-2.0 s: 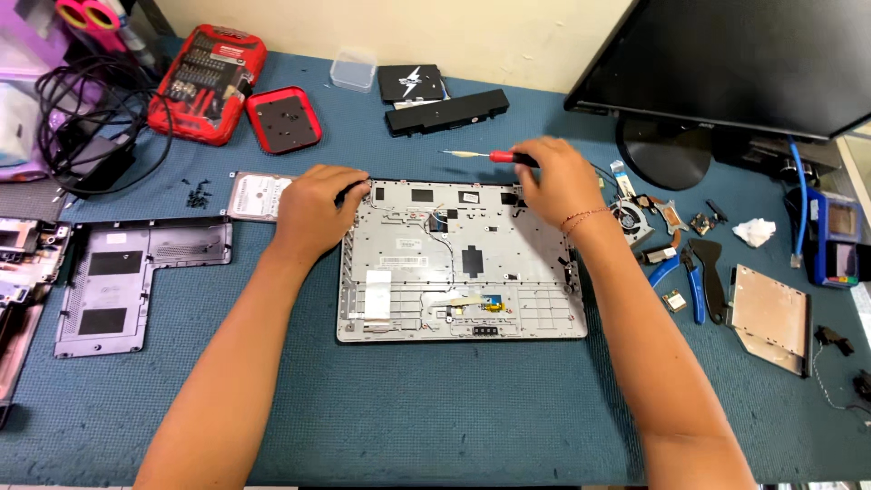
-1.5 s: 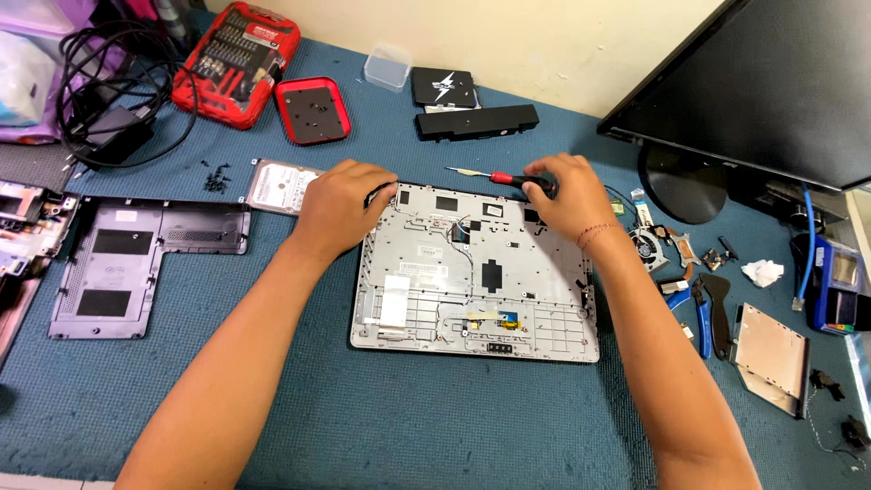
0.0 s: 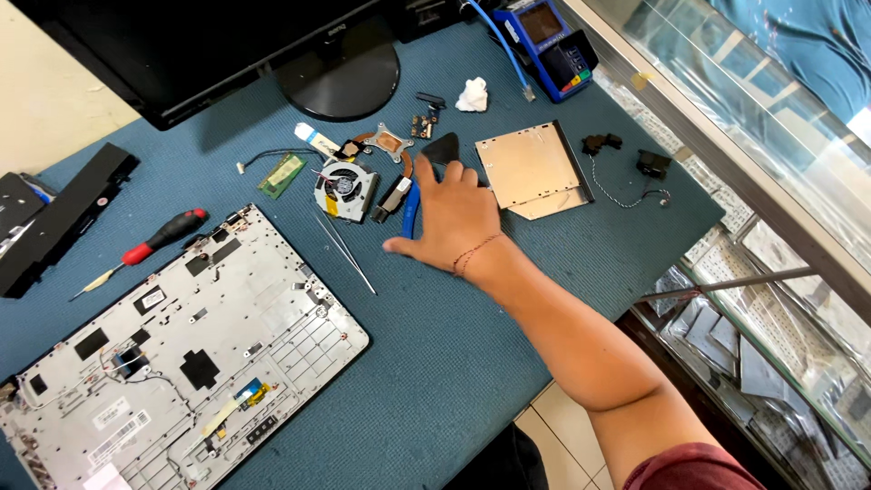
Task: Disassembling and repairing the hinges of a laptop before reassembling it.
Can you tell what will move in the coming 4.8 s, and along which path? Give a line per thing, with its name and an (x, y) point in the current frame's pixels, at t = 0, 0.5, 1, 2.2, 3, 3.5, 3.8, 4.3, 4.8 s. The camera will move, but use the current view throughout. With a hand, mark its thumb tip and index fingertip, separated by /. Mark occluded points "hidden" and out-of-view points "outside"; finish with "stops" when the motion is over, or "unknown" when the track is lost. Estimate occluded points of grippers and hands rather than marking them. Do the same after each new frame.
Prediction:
blue-handled cutting pliers: (414, 201) (425, 187) (387, 192) (117, 330) (31, 439) outside outside outside outside
right hand: (388, 244)/(422, 162) (429, 230)/(418, 138) (394, 232)/(365, 156) (110, 266)/(63, 332) (6, 417)/(17, 414) outside outside outside (33, 403)/outside

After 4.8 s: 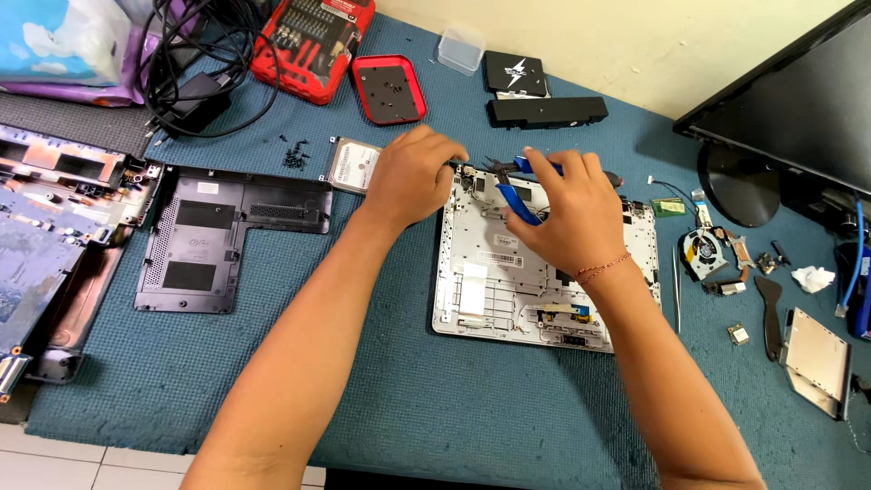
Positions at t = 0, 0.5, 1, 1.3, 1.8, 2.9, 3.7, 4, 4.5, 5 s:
blue-handled cutting pliers: (520, 186) (505, 197) (495, 213) (507, 191) (492, 198) (484, 191) (490, 187) (493, 188) (501, 183) (508, 171)
left hand: (440, 164)/(461, 163) (439, 160)/(458, 169) (438, 162)/(458, 170) (437, 162)/(457, 169) (437, 163)/(458, 168) (440, 167)/(463, 164) (445, 175)/(463, 166) (441, 170)/(464, 166) (454, 184)/(464, 164) (448, 185)/(466, 158)
right hand: (509, 208)/(526, 153) (502, 213)/(511, 167) (493, 201)/(510, 171) (500, 236)/(530, 155) (503, 227)/(507, 163) (503, 198)/(506, 175) (506, 190)/(508, 159) (506, 201)/(506, 161) (509, 204)/(505, 158) (517, 193)/(506, 155)

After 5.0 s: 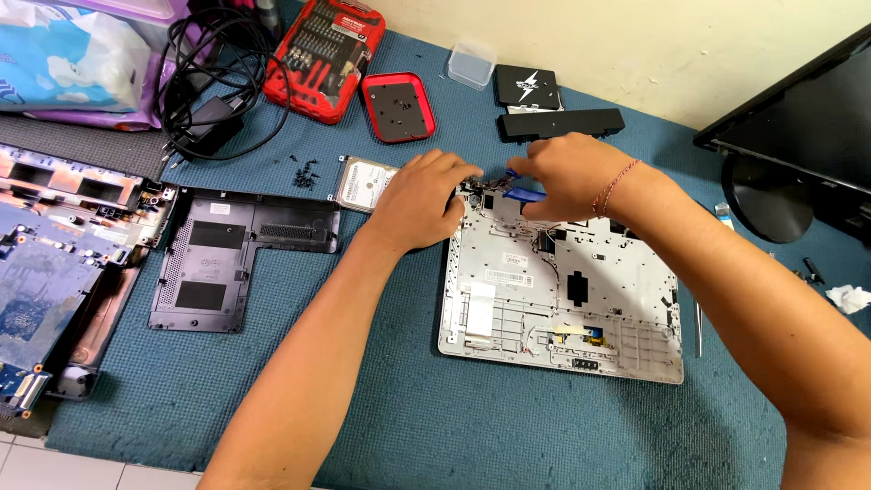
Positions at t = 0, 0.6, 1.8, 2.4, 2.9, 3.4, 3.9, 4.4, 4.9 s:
blue-handled cutting pliers: (520, 188) (514, 168) (539, 157) (736, 220) (697, 238) (703, 246) (694, 252) stops
left hand: (457, 202)/(476, 175) (456, 202)/(476, 171) (467, 182)/(477, 169) (481, 179)/(482, 173) (483, 176)/(488, 170) (479, 178)/(488, 168) (479, 176)/(487, 167) (483, 158)/(466, 117) (498, 177)/(490, 142)
right hand: (529, 210)/(518, 171) (538, 182)/(510, 163) (546, 190)/(529, 146) (726, 240)/(744, 190) (688, 250)/(712, 211) (697, 259)/(712, 221) (689, 264)/(702, 226) (681, 266)/(704, 230) (692, 261)/(703, 232)

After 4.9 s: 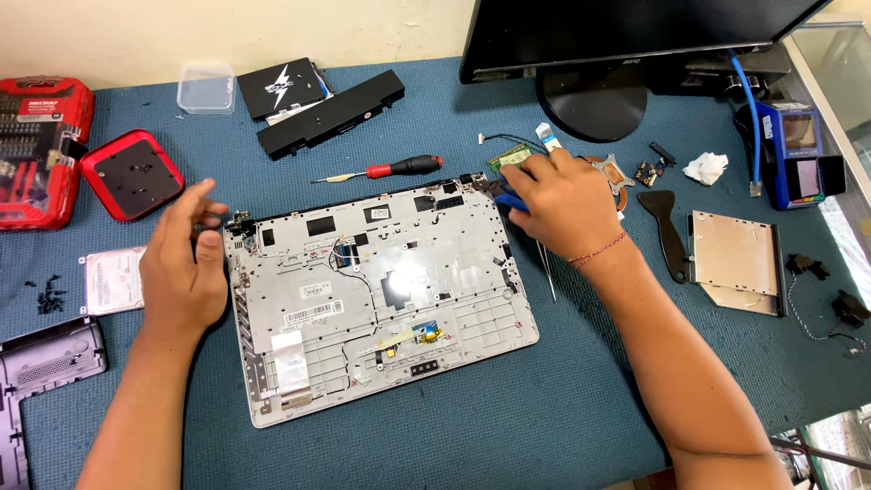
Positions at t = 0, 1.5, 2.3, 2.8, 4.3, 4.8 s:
blue-handled cutting pliers: (508, 196) (501, 208) (489, 200) (493, 194) (497, 205) (486, 195)
left hand: (210, 230)/(209, 185) (227, 237)/(223, 191) (235, 237)/(227, 192) (249, 238)/(240, 195) (253, 241)/(243, 197) (255, 240)/(246, 199)
right hand: (520, 205)/(510, 174) (509, 214)/(506, 175) (508, 197)/(514, 183) (522, 203)/(514, 177) (521, 218)/(505, 177) (503, 210)/(507, 185)

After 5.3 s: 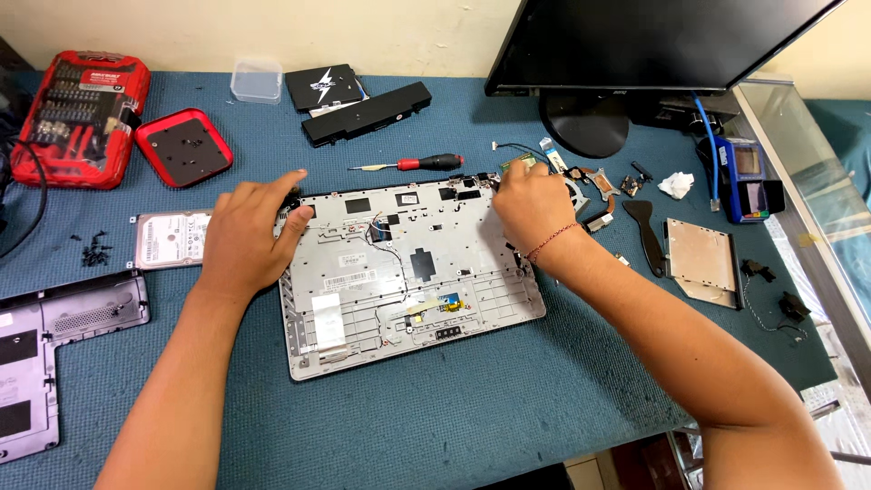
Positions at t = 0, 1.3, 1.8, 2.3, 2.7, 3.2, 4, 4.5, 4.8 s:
blue-handled cutting pliers: (497, 185) hidden (517, 166) (564, 194) (550, 189) (554, 202) (560, 202) (578, 267) (553, 351)
silver laptop chassis with hinged screen: (410, 271) (410, 268) (409, 266) (417, 259) (417, 259) (417, 259) (431, 253) stops
left hand: (309, 208)/(302, 174) (309, 210)/(303, 175) (307, 209)/(301, 174) (307, 209)/(300, 175) (307, 209)/(301, 175) (437, 369)/(454, 286) (467, 319)/(465, 323) (466, 305)/(464, 315) (470, 306)/(469, 315)
right hand: (514, 202)/(517, 187) (520, 194)/(518, 174) (507, 193)/(516, 142) (583, 187)/(538, 186) (552, 207)/(543, 180) (544, 221)/(556, 179) (550, 219)/(564, 184) (579, 289)/(555, 262) (570, 363)/(512, 324)

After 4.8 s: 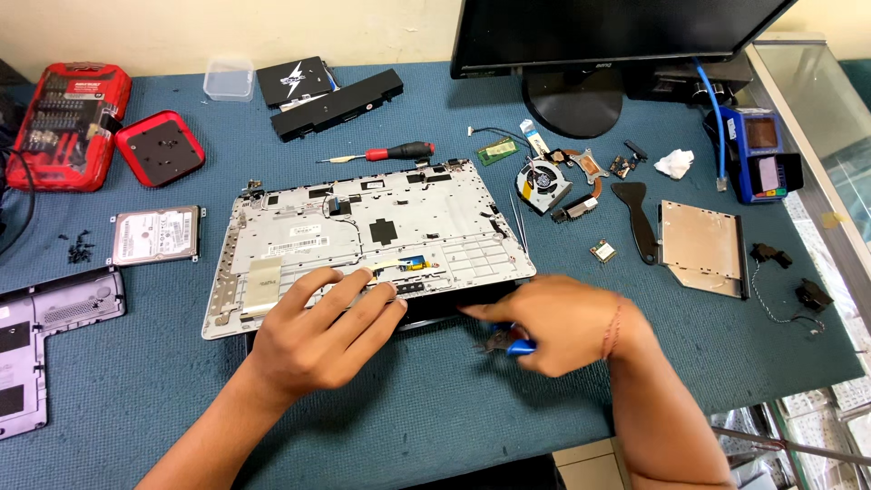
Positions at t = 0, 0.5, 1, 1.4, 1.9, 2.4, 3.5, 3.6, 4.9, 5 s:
blue-handled cutting pliers: (510, 343) (484, 362) (480, 390) (495, 261) (495, 175) (484, 173) (512, 141) (505, 150) (504, 153) (496, 158)
silver laptop chassis with hinged screen: (367, 238) (370, 238) (376, 254) stops
left hand: (393, 297)/(396, 307) (396, 296)/(398, 305) (409, 318)/(424, 315) (404, 334)/(430, 308) (451, 347)/(463, 334) (454, 348)/(463, 336) (453, 350)/(461, 341) (452, 350)/(460, 342) (452, 336)/(462, 339) (456, 336)/(467, 339)
right hand: (524, 356)/(471, 315) (503, 376)/(469, 333) (494, 406)/(489, 382) (485, 301)/(486, 243) (503, 187)/(490, 146) (497, 162)/(481, 144) (512, 161)/(504, 149) (512, 168)/(513, 131) (506, 189)/(501, 122) (501, 188)/(501, 128)

